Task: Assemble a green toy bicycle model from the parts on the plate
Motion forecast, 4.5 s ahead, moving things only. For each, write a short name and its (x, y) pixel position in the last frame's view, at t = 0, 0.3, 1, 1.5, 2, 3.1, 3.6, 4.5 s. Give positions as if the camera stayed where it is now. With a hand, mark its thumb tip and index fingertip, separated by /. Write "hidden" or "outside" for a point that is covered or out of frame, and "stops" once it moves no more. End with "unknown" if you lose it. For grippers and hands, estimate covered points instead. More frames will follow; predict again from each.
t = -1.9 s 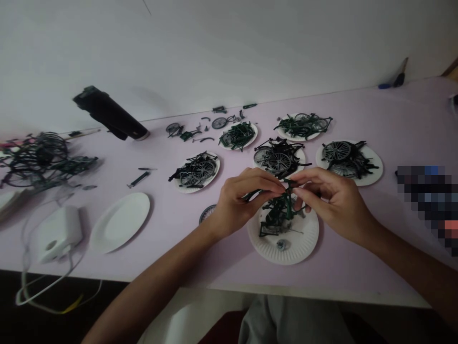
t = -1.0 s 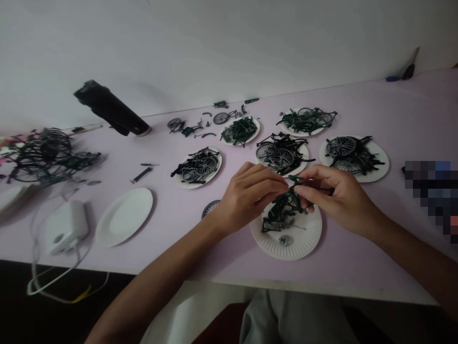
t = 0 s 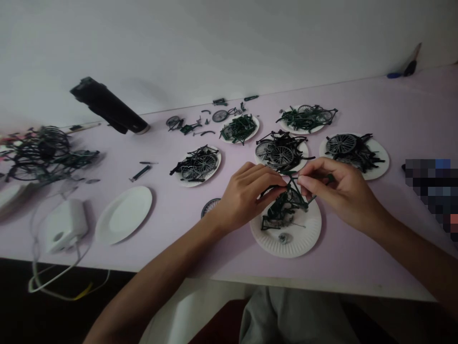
green toy bicycle frame: (296, 190) (296, 187) (298, 193) (301, 196) (300, 197) (314, 154) (304, 160) (295, 191)
left hand: (287, 191)/(286, 187) (286, 190)/(284, 187) (286, 191)/(286, 188) (286, 195)/(289, 194) (286, 195)/(289, 194) (296, 209)/(304, 203) (298, 213)/(300, 211) (284, 195)/(290, 196)
right hand: (298, 177)/(301, 181) (292, 188)/(299, 181) (294, 184)/(296, 176) (294, 185)/(296, 175) (295, 183)/(293, 177) (313, 161)/(321, 148) (305, 168)/(313, 152) (290, 201)/(288, 181)

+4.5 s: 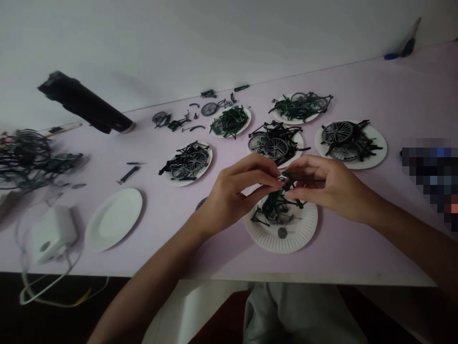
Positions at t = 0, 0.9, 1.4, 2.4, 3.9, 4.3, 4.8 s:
green toy bicycle frame: (290, 184) (290, 188) (291, 188) (322, 192) (342, 223) stops
left hand: (277, 189)/(285, 190) (280, 191)/(288, 191) (276, 189)/(287, 189) (295, 251)/(289, 236) (273, 207)/(268, 206) (275, 192)/(276, 192) (278, 189)/(277, 183)
right hand: (285, 195)/(282, 174) (286, 198)/(281, 176) (286, 200)/(281, 179) (326, 181)/(315, 167) (324, 176)/(319, 179) (292, 215)/(287, 208) (298, 188)/(293, 188)

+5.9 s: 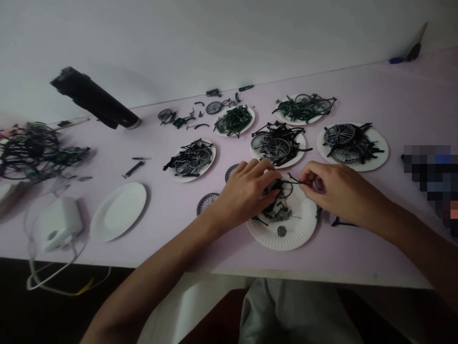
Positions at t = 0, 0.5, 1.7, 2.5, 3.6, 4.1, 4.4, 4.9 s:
white paper plate with bicycle parts: (282, 215) (282, 215) (282, 215) (286, 212) (231, 214) stops
thin curved toy mudguard with stays: (288, 183) (290, 179) (293, 188) (313, 158) (309, 164) (289, 160) (281, 169) (286, 176)
left hand: (276, 188)/(281, 178) (280, 189)/(277, 183) (279, 182)/(284, 184) (307, 250)/(296, 222) (215, 263)/(232, 249) (293, 176)/(274, 161) (291, 185)/(278, 161) (286, 190)/(281, 179)
right hand: (306, 186)/(307, 187) (300, 183)/(306, 186) (292, 197)/(288, 175) (315, 154)/(323, 156) (312, 171)/(321, 175) (291, 153)/(300, 149) (286, 173)/(295, 173) (290, 182)/(297, 183)

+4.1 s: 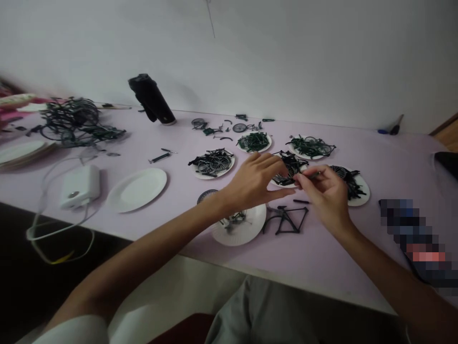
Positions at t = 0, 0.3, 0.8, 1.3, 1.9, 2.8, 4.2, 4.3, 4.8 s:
green toy bicycle frame: (286, 220) (286, 220) (286, 220) (286, 220) (286, 220) (293, 210) (297, 214) stops
thin curved toy mudguard with stays: (294, 182) (286, 185) (288, 191) (283, 193) (287, 191) (291, 196) hidden hidden hidden
small black screwdriver: (301, 202) (301, 202) (301, 202) (301, 202) (301, 202) (301, 202) (312, 189) (318, 182) (312, 195)
left hand: (297, 192)/(285, 178) (294, 199)/(288, 180) (289, 201)/(286, 193) (284, 189)/(281, 191) (283, 190)/(278, 190) (288, 202)/(283, 199) (282, 210)/(276, 214) (280, 210)/(275, 214) (277, 210)/(273, 216)
right hand: (298, 176)/(305, 175) (291, 190)/(298, 191) (292, 197)/(298, 198) (289, 202)/(287, 200) (294, 217)/(290, 190) (292, 209)/(296, 186) (315, 192)/(306, 185) (320, 190)/(312, 178) (311, 196)/(317, 190)

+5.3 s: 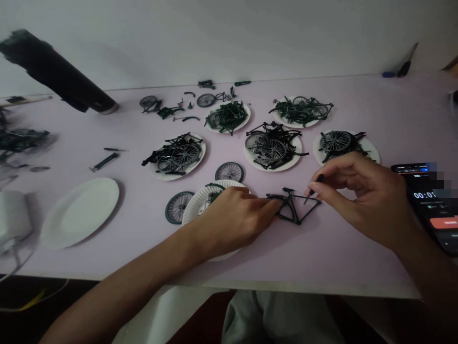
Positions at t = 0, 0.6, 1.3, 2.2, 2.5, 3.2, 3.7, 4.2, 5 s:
green toy bicycle frame: (295, 206) (289, 207) (288, 205) (287, 204) stops
small black screwdriver: (314, 187) (306, 207) (303, 216) (303, 218) (303, 219) hidden hidden hidden hidden
right hand: (313, 185)/(321, 181) (303, 211)/(307, 208) (301, 220)/(302, 218) (300, 222)/(302, 217) (301, 222)/(303, 218) (304, 218)/(293, 219) (310, 218)/(292, 222) (305, 224)/(305, 230) (305, 222)/(289, 220)

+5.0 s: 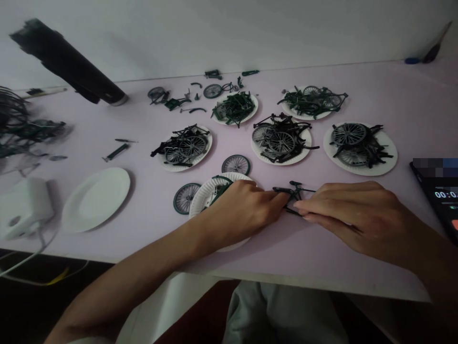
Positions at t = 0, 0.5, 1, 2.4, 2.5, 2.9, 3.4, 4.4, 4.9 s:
right hand: (315, 218)/(298, 215) (316, 215)/(295, 211) (310, 217)/(307, 223) (310, 216)/(303, 218) (306, 217)/(305, 219) (323, 213)/(290, 201) (312, 211)/(307, 217) (312, 211)/(297, 213) (311, 213)/(287, 195)

